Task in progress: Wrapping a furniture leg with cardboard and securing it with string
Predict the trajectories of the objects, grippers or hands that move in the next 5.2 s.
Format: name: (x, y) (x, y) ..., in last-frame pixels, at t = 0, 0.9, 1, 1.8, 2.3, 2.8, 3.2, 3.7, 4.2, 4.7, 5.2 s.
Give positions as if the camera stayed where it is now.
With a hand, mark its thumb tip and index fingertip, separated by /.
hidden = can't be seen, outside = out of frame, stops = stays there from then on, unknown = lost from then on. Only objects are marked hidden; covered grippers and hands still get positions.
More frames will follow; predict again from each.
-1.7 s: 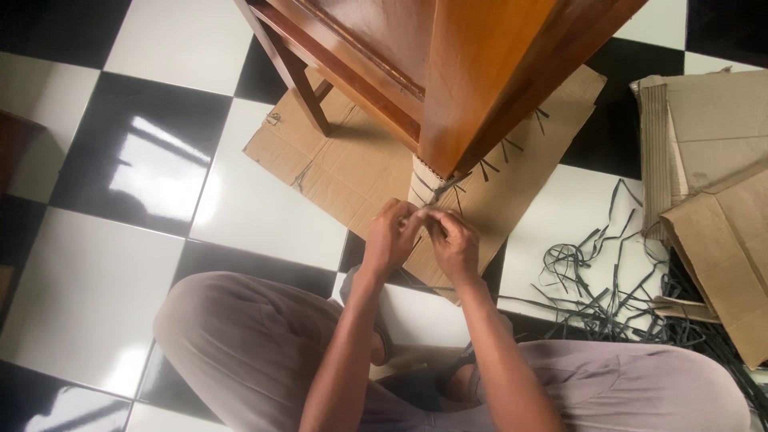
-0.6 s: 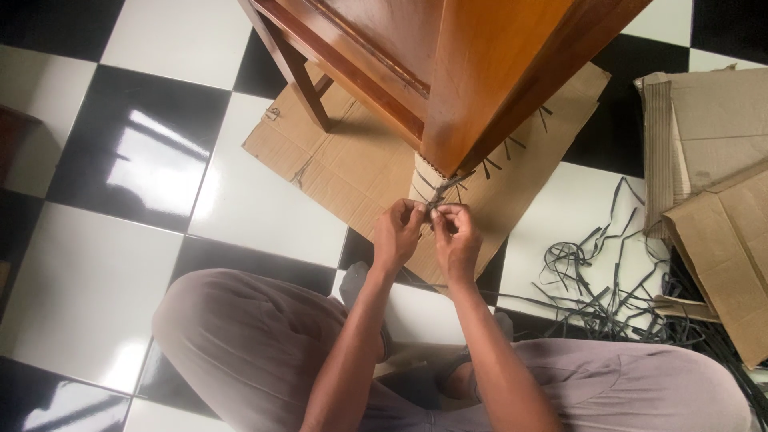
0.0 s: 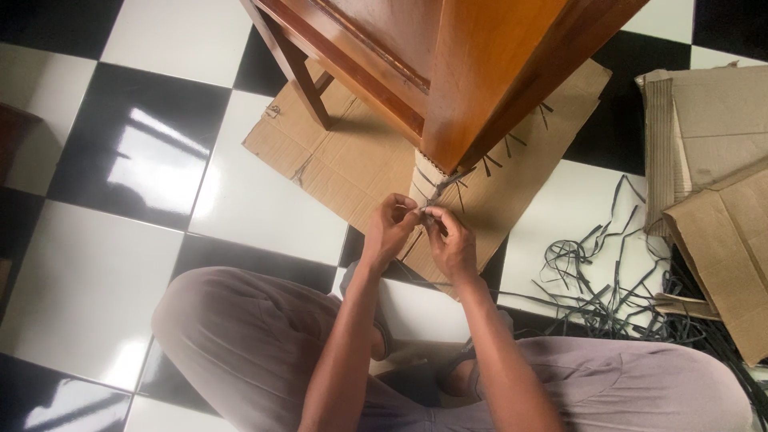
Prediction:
left hand: (418, 214)/(417, 207) (421, 206)/(425, 203) (425, 212)/(426, 204) (430, 213)/(428, 209) (420, 243)/(421, 242) (429, 247)/(429, 248) (422, 212)/(418, 211) (421, 213)/(422, 212) (420, 219)/(422, 213) (421, 221)/(427, 212) (426, 210)/(424, 206)

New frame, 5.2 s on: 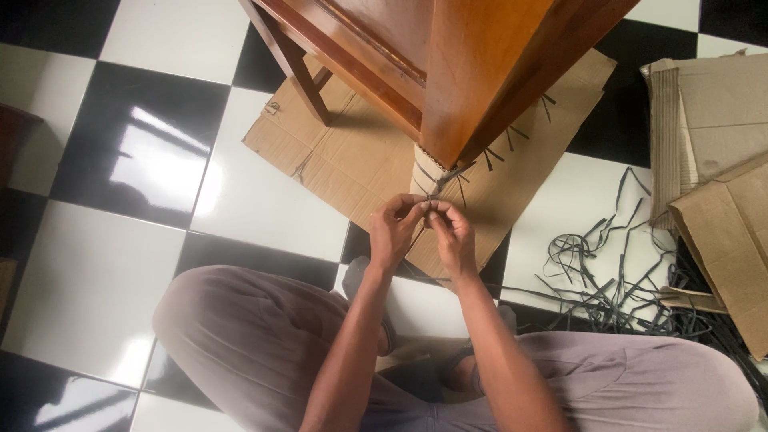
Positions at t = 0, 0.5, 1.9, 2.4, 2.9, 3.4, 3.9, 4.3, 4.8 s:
black string piece: (428, 204) (428, 199) (412, 191) stops
black string piece: hidden hidden hidden (533, 292) (508, 271) (470, 256) (428, 233) (416, 232) (429, 235)
left hand: (427, 207)/(425, 202) (419, 190)/(418, 191) (447, 258)/(442, 255) (465, 305)/(463, 300) (476, 292)/(471, 284) (458, 241)/(465, 260) (410, 218)/(418, 229) (374, 206)/(387, 217) (434, 234)/(439, 251)
right hand: (429, 212)/(423, 204) (430, 207)/(428, 208) (451, 260)/(452, 261) (521, 302)/(521, 296) (499, 289)/(501, 277) (502, 233)/(493, 223) (454, 247)/(454, 260) (462, 251)/(465, 254) (431, 237)/(433, 233)

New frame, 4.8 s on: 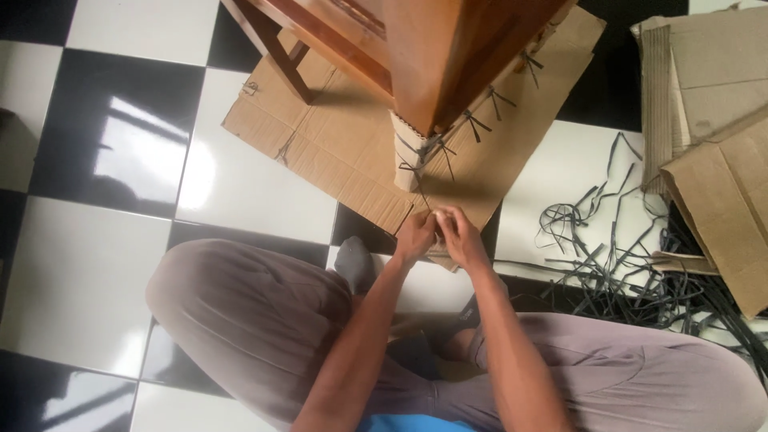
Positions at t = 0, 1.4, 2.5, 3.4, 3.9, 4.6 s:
black string piece: (432, 214) (403, 151) (412, 187) (406, 181) stops
left hand: (437, 213)/(443, 230) (383, 158)/(381, 161) (412, 184)/(410, 184) (416, 194)/(412, 190) (406, 194)/(405, 191) (400, 174)/(401, 180)
right hand: (434, 215)/(436, 212) (440, 156)/(446, 167) (412, 197)/(409, 207) (404, 178)/(407, 177) (412, 182)/(408, 182) (413, 182)/(410, 181)

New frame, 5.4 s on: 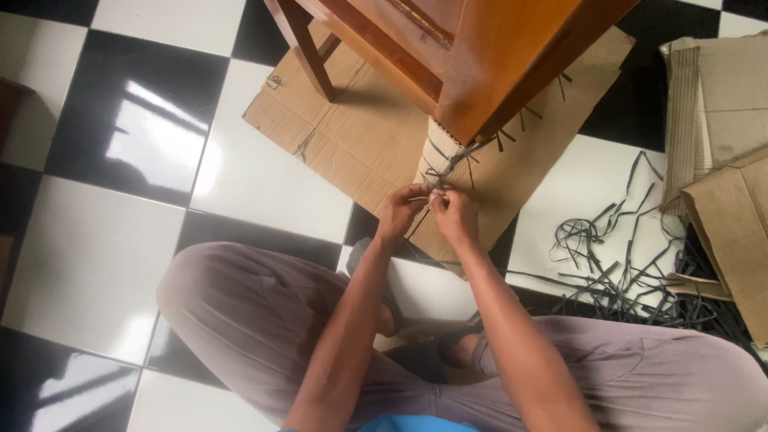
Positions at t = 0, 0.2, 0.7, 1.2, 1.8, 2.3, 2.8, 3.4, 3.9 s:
left hand: (432, 201)/(431, 188) (430, 205)/(432, 193) (419, 190)/(418, 189) (418, 191)/(416, 191) (435, 203)/(431, 201) (434, 208)/(434, 201) (427, 211)/(430, 204) (425, 189)/(428, 192) (429, 193)/(430, 195)
right hand: (435, 199)/(435, 199) (437, 203)/(436, 203) (453, 192)/(456, 191) (454, 196)/(458, 199) (434, 214)/(433, 213) (436, 195)/(438, 197) stops

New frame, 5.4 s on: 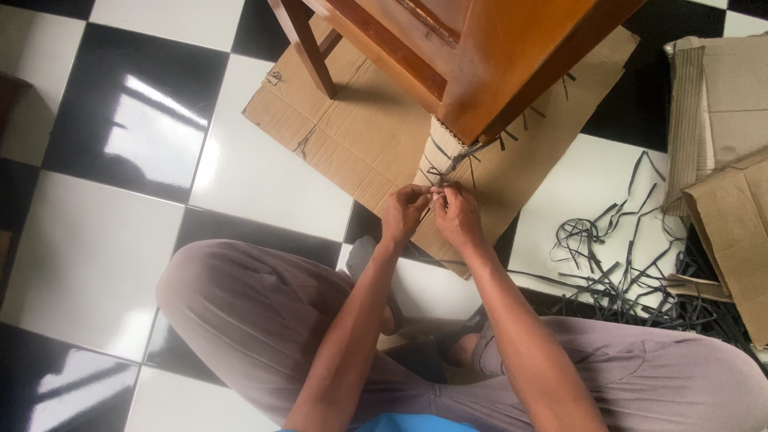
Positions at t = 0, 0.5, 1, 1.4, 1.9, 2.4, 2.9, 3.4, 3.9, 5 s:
black string piece: hidden hidden hidden hidden hidden hidden (557, 241) (498, 240) (481, 237) (464, 198)
left hand: (430, 200)/(430, 192) (425, 195)/(426, 191) (427, 194)/(427, 192) (432, 197)/(431, 197) (436, 207)/(433, 206) (463, 242)/(462, 241) (472, 247)/(472, 246) (486, 238)/(485, 245) (475, 236)/(470, 240) (423, 195)/(422, 199)
right hand: (438, 197)/(434, 192) (436, 195)/(436, 190) (447, 188)/(456, 183) (446, 180)/(459, 180) (493, 181)/(496, 179) (545, 232)/(548, 230) (543, 251)/(550, 240) (504, 241)/(496, 238) (498, 228)/(502, 223) (503, 203)/(504, 204)

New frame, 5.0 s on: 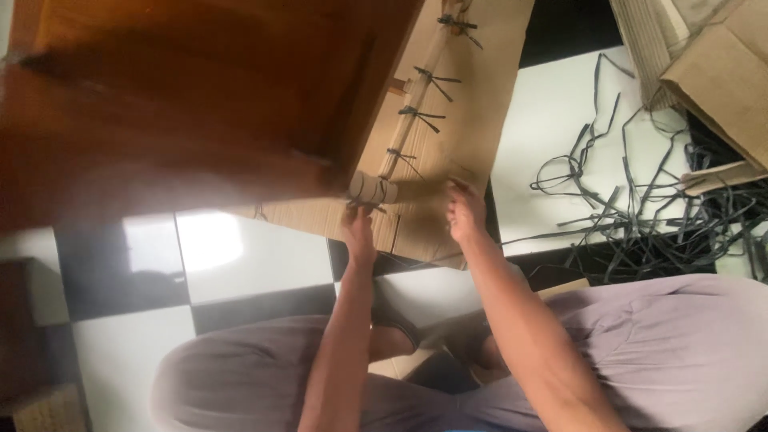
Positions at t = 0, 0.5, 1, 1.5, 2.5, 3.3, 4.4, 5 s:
black string piece: (408, 192) (396, 195) (393, 206) (387, 203) (374, 205) (367, 203) (371, 199) (368, 192)
left hand: (366, 205)/(369, 207) (367, 176)/(379, 173) (349, 193)/(343, 192) (376, 213)/(374, 213) (383, 218)/(383, 218) (367, 213)/(367, 205) (374, 217)/(376, 203) (348, 206)/(348, 209)
right hand: (448, 182)/(451, 181) (407, 179)/(404, 182) (399, 208)/(399, 209) (397, 216)/(400, 219) (374, 213)/(376, 204) (376, 208)/(372, 205) (385, 208)/(383, 210) (393, 183)/(400, 178)

